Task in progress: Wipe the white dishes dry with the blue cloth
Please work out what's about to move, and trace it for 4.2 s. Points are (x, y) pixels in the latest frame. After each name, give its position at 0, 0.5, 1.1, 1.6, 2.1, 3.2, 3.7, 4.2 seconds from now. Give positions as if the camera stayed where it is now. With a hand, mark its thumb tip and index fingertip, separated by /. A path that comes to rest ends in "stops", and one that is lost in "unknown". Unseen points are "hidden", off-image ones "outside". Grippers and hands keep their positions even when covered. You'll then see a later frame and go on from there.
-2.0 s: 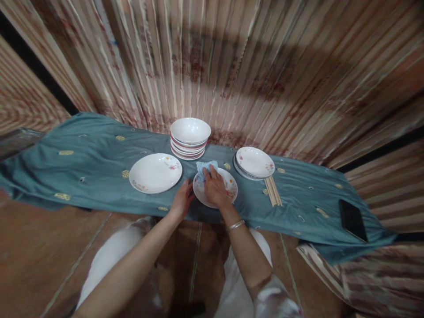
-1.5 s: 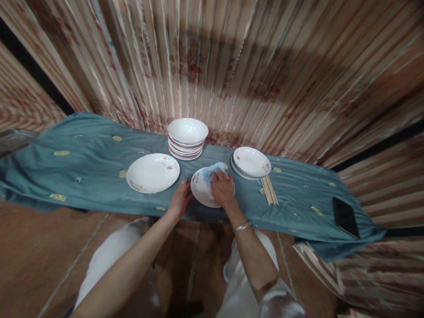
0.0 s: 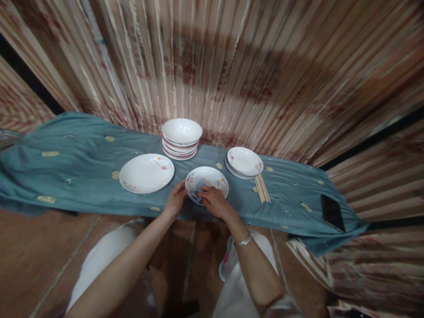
light blue cloth: (200, 192) (193, 182) (203, 180) (211, 185) (207, 194) (189, 179) (205, 169) (218, 178)
right hand: (204, 198)/(195, 199) (197, 189)/(190, 188) (207, 182)/(203, 178) (215, 187)/(211, 187) (211, 199)/(207, 203) (193, 184)/(187, 177) (207, 180)/(204, 170) (220, 185)/(218, 180)

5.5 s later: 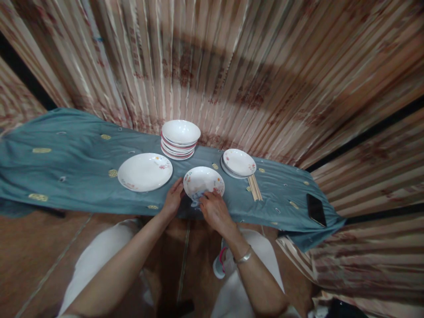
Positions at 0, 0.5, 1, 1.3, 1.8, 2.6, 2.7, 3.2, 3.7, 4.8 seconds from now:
light blue cloth: (198, 199) (186, 189) (186, 176) (191, 171) (206, 179) (201, 196) (207, 190) (230, 183) (241, 175) (212, 174)
left hand: (183, 182)/(184, 178) (178, 183)/(182, 180) (179, 181)/(183, 177) (178, 180)/(181, 177) (181, 182)/(181, 177) (191, 190)/(187, 178) (193, 192)/(190, 179) (200, 203)/(205, 203) (206, 194)/(206, 192) (184, 186)/(187, 182)
right hand: (202, 202)/(199, 203) (188, 195)/(184, 193) (189, 185)/(185, 175) (194, 182)/(192, 171) (206, 187)/(206, 181) (204, 195)/(206, 204) (212, 190)/(215, 198) (235, 182)/(232, 186) (246, 176)/(242, 173) (216, 179)/(211, 180)

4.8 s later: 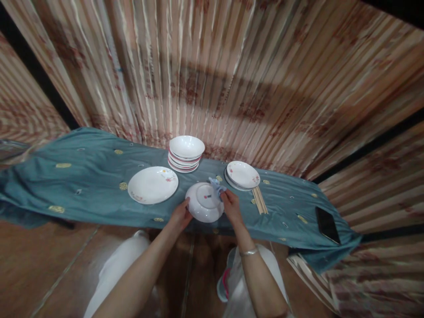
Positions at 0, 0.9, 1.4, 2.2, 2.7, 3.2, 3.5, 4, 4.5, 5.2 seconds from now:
light blue cloth: (217, 186) (194, 188) (213, 186) (218, 207) (216, 215) (201, 218) (192, 209) (188, 198) (189, 205) (196, 192)
left hand: (189, 198)/(192, 194) (189, 200)/(191, 194) (190, 200)/(191, 194) (189, 200)/(189, 194) (189, 208)/(192, 201) (189, 207)/(193, 207) (184, 206)/(190, 206) (183, 204)/(191, 203) (183, 204)/(192, 205) (190, 206)/(194, 205)
right hand: (220, 191)/(215, 192) (196, 185)/(193, 185) (215, 186)/(212, 184) (211, 216)/(218, 205) (203, 225)/(215, 212) (194, 237)/(197, 219) (190, 228)/(186, 214) (184, 210)/(181, 204) (190, 222)/(185, 211) (194, 198)/(193, 191)

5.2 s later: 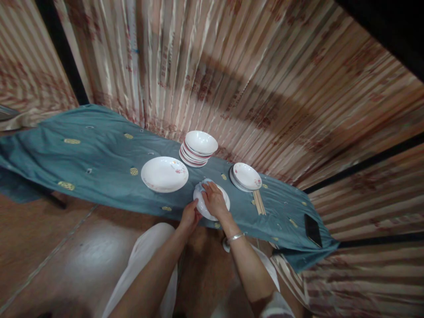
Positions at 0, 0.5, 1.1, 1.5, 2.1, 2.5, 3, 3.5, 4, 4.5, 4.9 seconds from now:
light blue cloth: (205, 186) (219, 188) (225, 207) (219, 211) (207, 198) (212, 191) (220, 195) (215, 202) (202, 195) (196, 189) (204, 184)
right hand: (203, 192)/(202, 185) (220, 191)/(218, 186) (219, 216)/(227, 205) (210, 223)/(219, 209) (205, 206)/(207, 195) (207, 199)/(211, 189) (214, 204)/(218, 195) (213, 215)/(212, 202) (198, 206)/(197, 196) (195, 190)/(193, 192) (205, 182)/(202, 184)

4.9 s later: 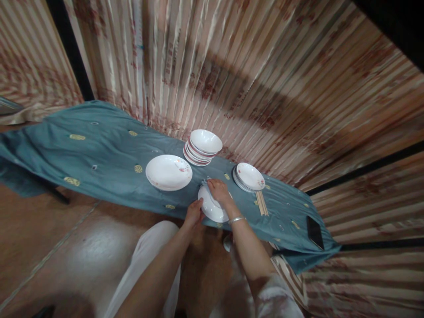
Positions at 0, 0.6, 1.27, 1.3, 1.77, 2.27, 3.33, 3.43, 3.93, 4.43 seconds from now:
small white floral dish: (216, 202) (216, 202) (215, 197) (215, 196) (215, 194) (215, 193) (216, 194) (216, 194) (217, 194) hidden
light blue cloth: (207, 183) (228, 195) (228, 194) (229, 193) (230, 191) (224, 202) (231, 194) (232, 197) (225, 206) (217, 203)
left hand: (205, 198)/(205, 199) (206, 197)/(206, 199) (207, 199)/(208, 199) (207, 199)/(209, 199) (212, 203)/(214, 205) (207, 200)/(215, 202) (208, 201)/(216, 200) stops
right hand: (208, 181)/(205, 183) (231, 198)/(230, 192) (226, 199)/(229, 193) (226, 197)/(228, 191) (225, 195)/(229, 189) (214, 208)/(225, 201) (229, 196)/(232, 192) (226, 200)/(232, 195) (212, 215)/(224, 205) (211, 221)/(210, 206)

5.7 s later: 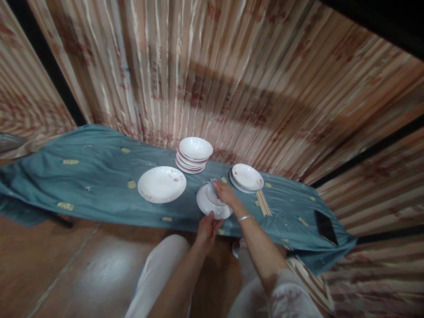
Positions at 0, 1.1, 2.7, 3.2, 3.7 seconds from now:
light blue cloth: (213, 185) (230, 199) (215, 213) (206, 206) (201, 199)
left hand: (213, 212)/(216, 211) (214, 211)/(217, 210) (206, 207)/(216, 208) (203, 209)/(214, 205) (204, 208)/(214, 202)
right hand: (214, 184)/(212, 182) (225, 206)/(232, 198) (210, 228)/(209, 214) (208, 221)/(202, 210) (204, 209)/(199, 200)

